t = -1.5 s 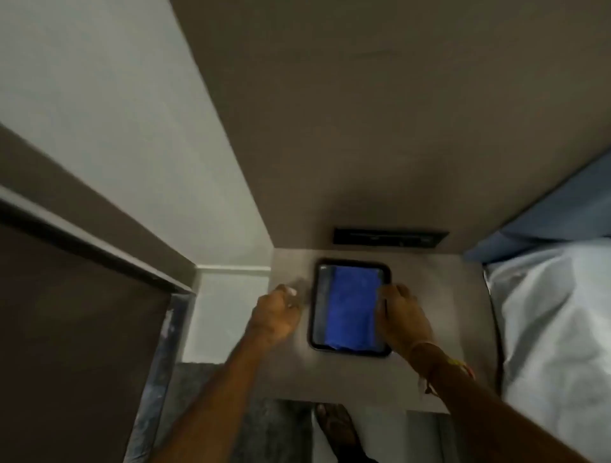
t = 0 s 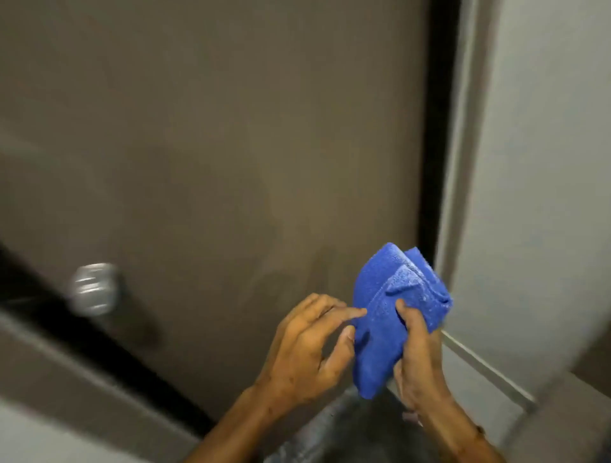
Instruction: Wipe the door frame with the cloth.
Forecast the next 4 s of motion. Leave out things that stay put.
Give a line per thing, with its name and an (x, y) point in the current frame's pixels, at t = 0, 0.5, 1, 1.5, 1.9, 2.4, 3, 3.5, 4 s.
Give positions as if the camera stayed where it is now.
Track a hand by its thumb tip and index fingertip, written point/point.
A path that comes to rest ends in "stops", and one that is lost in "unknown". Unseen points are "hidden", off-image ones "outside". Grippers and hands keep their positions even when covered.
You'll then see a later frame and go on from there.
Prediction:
blue cloth: (393, 310) outside outside outside outside outside outside outside outside
left hand: (347, 323)/(360, 306) outside outside outside outside unknown
right hand: (396, 301)/(392, 290) outside outside outside outside unknown

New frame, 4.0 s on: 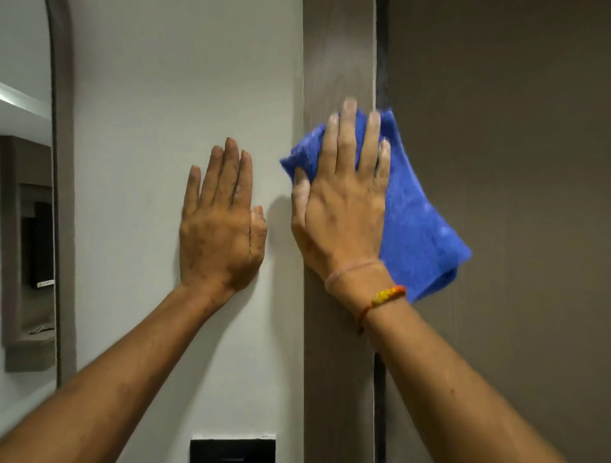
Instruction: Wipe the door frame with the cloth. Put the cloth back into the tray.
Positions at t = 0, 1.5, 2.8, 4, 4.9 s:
blue cloth: (387, 202) (381, 200) (377, 224) hidden hidden
left hand: (257, 206)/(240, 151) (265, 215)/(251, 162) (262, 217)/(250, 165) unknown
right hand: (303, 173)/(340, 119) (303, 177)/(338, 119) (296, 200)/(332, 142) unknown

